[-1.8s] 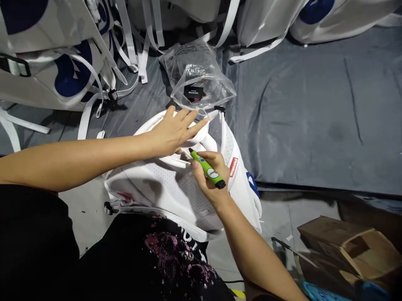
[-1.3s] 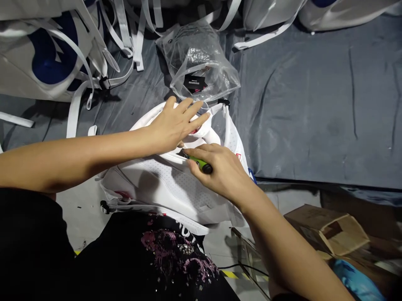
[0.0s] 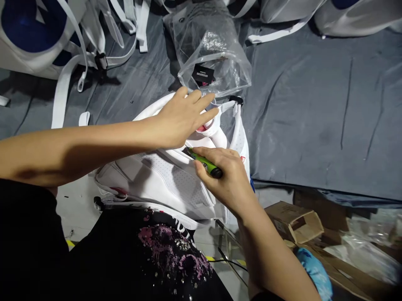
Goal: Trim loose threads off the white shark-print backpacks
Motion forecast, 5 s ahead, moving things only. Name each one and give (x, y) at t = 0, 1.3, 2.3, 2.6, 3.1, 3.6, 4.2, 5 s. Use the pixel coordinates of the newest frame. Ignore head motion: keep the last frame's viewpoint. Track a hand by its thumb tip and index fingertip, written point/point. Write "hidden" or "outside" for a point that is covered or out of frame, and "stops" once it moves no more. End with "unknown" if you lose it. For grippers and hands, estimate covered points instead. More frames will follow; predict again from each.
white shark-print backpack: (173, 167) (182, 174) (184, 175) (182, 174) (174, 176) (172, 171) stops
green lighter: (205, 163) (188, 168) (182, 158) (179, 156) (178, 157) (173, 152) (171, 151) (177, 151)
left hand: (191, 139)/(218, 111) (161, 136)/(197, 93) (153, 132)/(194, 87) (153, 131)/(186, 80) (157, 133)/(193, 76) (159, 133)/(193, 78) (158, 133)/(191, 83) (155, 131)/(188, 87)
right hand: (195, 160)/(188, 152) (179, 166)/(171, 158) (174, 158)/(168, 146) (170, 154)/(165, 142) (167, 154)/(164, 141) (164, 151)/(161, 139) stops

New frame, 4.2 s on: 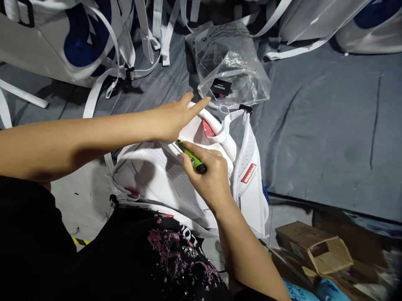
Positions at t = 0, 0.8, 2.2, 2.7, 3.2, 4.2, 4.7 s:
white shark-print backpack: (188, 176) (193, 176) (195, 177) (192, 173) (191, 167) (188, 200) (181, 192)
green lighter: (192, 157) (197, 158) (200, 159) (246, 97) (239, 112) (222, 149) (192, 162)
small black tag: hidden hidden hidden hidden (223, 90) (199, 143) hidden
left hand: (178, 139)/(215, 95) (175, 137)/(211, 99) (172, 131)/(207, 101) (173, 128)/(203, 103) (173, 127)/(204, 103) (167, 149)/(169, 114) (164, 158)/(172, 133)
right hand: (185, 156)/(181, 145) (186, 156)/(180, 143) (186, 154)/(182, 143) (248, 98)/(237, 93) (235, 85)/(229, 86) (218, 154)/(207, 144) (196, 162)/(192, 164)

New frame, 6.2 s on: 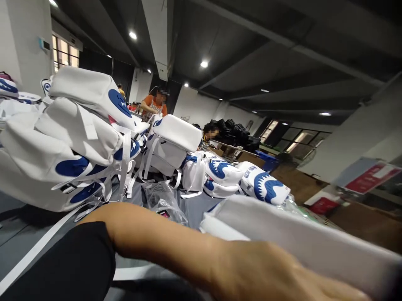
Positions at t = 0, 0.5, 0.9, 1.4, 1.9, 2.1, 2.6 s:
white shark-print backpack: hidden (234, 38) (146, 102) (161, 102) hidden hidden hidden
green lighter: hidden hidden hidden (185, 220) (248, 222) (311, 232) outside
clear plastic bag of tags: (163, 202) (163, 202) (163, 202) (163, 202) (202, 215) (252, 245) (348, 242)

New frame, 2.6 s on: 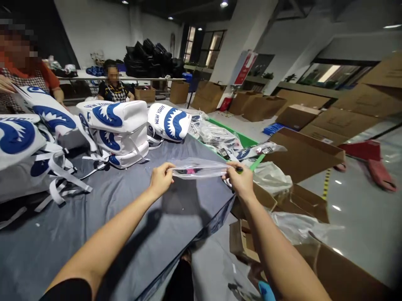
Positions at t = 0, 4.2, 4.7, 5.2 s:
left hand: (171, 172)/(176, 171) outside unknown

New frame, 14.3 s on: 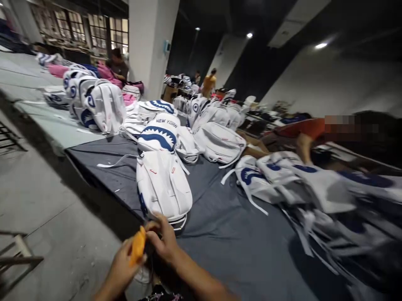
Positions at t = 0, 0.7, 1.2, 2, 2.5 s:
orange air blow gun: (138, 246) (232, 233) (209, 224) (262, 236) (217, 177)
white shark-print backpack: (163, 187) (165, 184) (176, 196) (192, 190) (187, 182)
left hand: (146, 248)/(143, 234) (161, 177)/(153, 175) (159, 188)/(156, 185) (184, 198)/(179, 181) (169, 180)/(168, 192)
right hand: (145, 233)/(145, 222) (224, 237)/(224, 232) (205, 222)/(203, 222) (271, 233)/(250, 233) (215, 180)/(216, 187)

